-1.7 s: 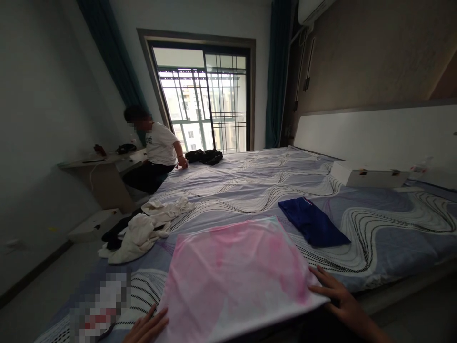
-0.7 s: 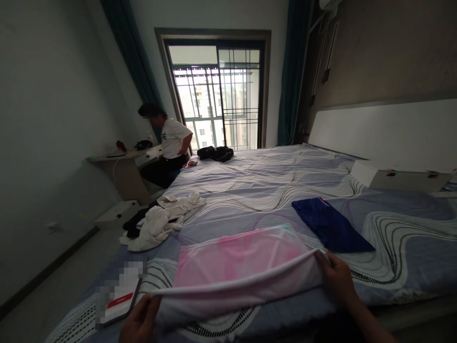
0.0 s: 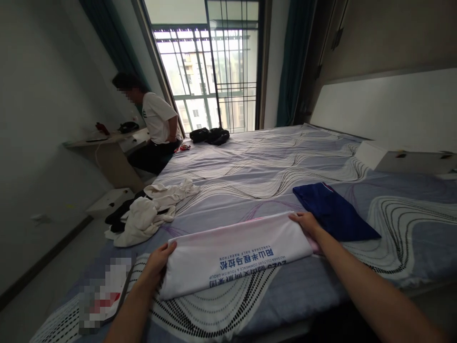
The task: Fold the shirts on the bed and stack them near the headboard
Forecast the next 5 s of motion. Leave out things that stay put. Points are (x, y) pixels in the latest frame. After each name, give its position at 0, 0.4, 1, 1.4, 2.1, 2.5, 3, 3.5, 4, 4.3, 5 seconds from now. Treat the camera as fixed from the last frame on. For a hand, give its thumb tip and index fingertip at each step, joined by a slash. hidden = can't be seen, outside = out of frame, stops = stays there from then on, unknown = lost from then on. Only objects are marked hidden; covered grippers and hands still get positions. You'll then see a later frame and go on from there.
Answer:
left hand: (181, 244)/(180, 244) (196, 233)/(192, 222) (194, 241)/(192, 230) (178, 245)/(176, 233) (173, 280)/(167, 289) (168, 278)/(169, 284) (187, 268)/(186, 260) (226, 240)/(224, 226) (174, 250)/(174, 238) (156, 258)/(160, 248) (150, 260)/(156, 249)
right hand: (289, 216)/(290, 219) (275, 216)/(279, 206) (264, 225)/(267, 213) (287, 225)/(290, 214) (305, 244)/(311, 249) (312, 246)/(315, 248) (299, 250)/(301, 232) (240, 245)/(242, 226) (286, 228)/(290, 216) (264, 239)/(268, 224) (189, 270)/(184, 255)

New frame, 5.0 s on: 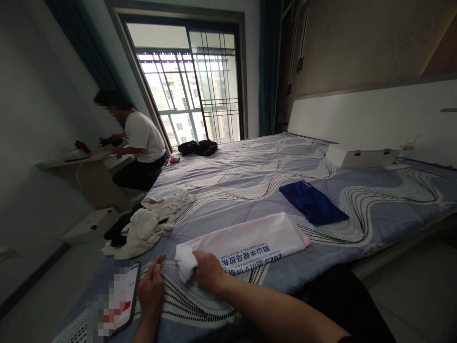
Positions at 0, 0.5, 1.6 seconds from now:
pink and white printed shirt: (239, 248) (268, 230) (275, 236)
left hand: (157, 265)/(161, 255) (162, 261)/(163, 254) (256, 261)/(259, 265)
right hand: (197, 266)/(190, 255) (283, 222)/(283, 218) (302, 234)/(300, 229)

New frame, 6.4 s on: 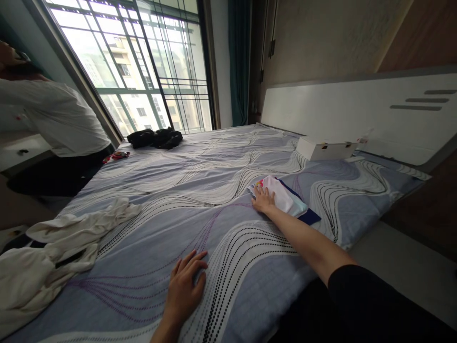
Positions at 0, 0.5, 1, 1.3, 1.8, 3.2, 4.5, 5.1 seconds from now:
white T-shirt with small chest emblem: (86, 226) (86, 226) (86, 226) (86, 226) (86, 226) (113, 236) (206, 293) (219, 317)
left hand: (203, 275)/(207, 272) (204, 273)/(209, 267) (207, 288)/(204, 263) (141, 302)/(134, 281) (78, 275)/(5, 292) (166, 239)/(174, 235) outside (192, 331)/(186, 311)
right hand: (253, 201)/(256, 188) (276, 209)/(280, 200) (217, 282)/(215, 256) (206, 288)/(205, 256) (206, 281)/(205, 253) (211, 270)/(210, 242) (239, 314)/(218, 292) outside

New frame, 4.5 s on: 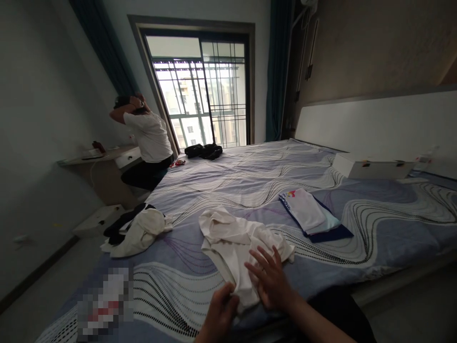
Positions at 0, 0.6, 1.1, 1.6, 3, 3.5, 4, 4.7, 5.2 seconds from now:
white T-shirt with small chest emblem: (241, 250) (248, 270) (245, 271) (244, 287) (263, 302) (242, 323) (238, 293) (229, 245) (224, 236)
left hand: (237, 296)/(237, 301) (228, 281)/(223, 268) (217, 283)/(214, 264) (208, 281)/(215, 260) (210, 324)/(210, 319) unknown
right hand: (262, 281)/(247, 259) (233, 331)/(228, 327) (266, 237)/(272, 231) outside (251, 254)/(247, 233) (288, 259)/(284, 261) (271, 236)/(272, 238) (253, 201)/(254, 203) (249, 194)/(251, 193)

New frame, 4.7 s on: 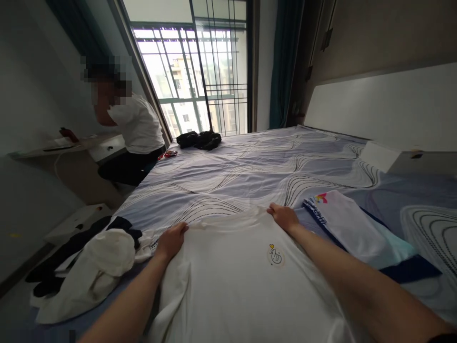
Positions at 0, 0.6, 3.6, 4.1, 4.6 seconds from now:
white T-shirt with small chest emblem: (239, 281) (230, 260) outside outside outside
left hand: (186, 228)/(188, 229) (185, 214)/(184, 209) unknown
right hand: (269, 210)/(270, 212) (261, 198)/(263, 196) outside outside outside/(307, 332)

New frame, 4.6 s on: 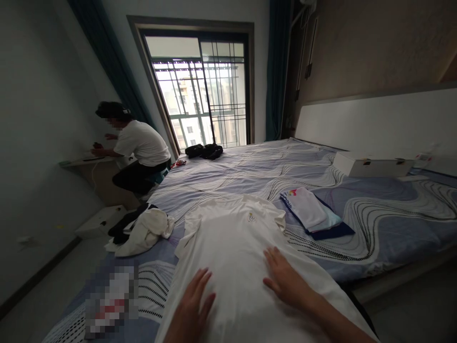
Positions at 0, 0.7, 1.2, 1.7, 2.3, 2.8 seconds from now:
white T-shirt with small chest emblem: (239, 272) (232, 259) (225, 260) (227, 264) (241, 263) (236, 268)
left hand: (209, 295)/(210, 276) (185, 226)/(176, 227) (167, 230)/(161, 235) (170, 236)/(163, 243) (198, 256)/(199, 234) (181, 249)/(180, 247)

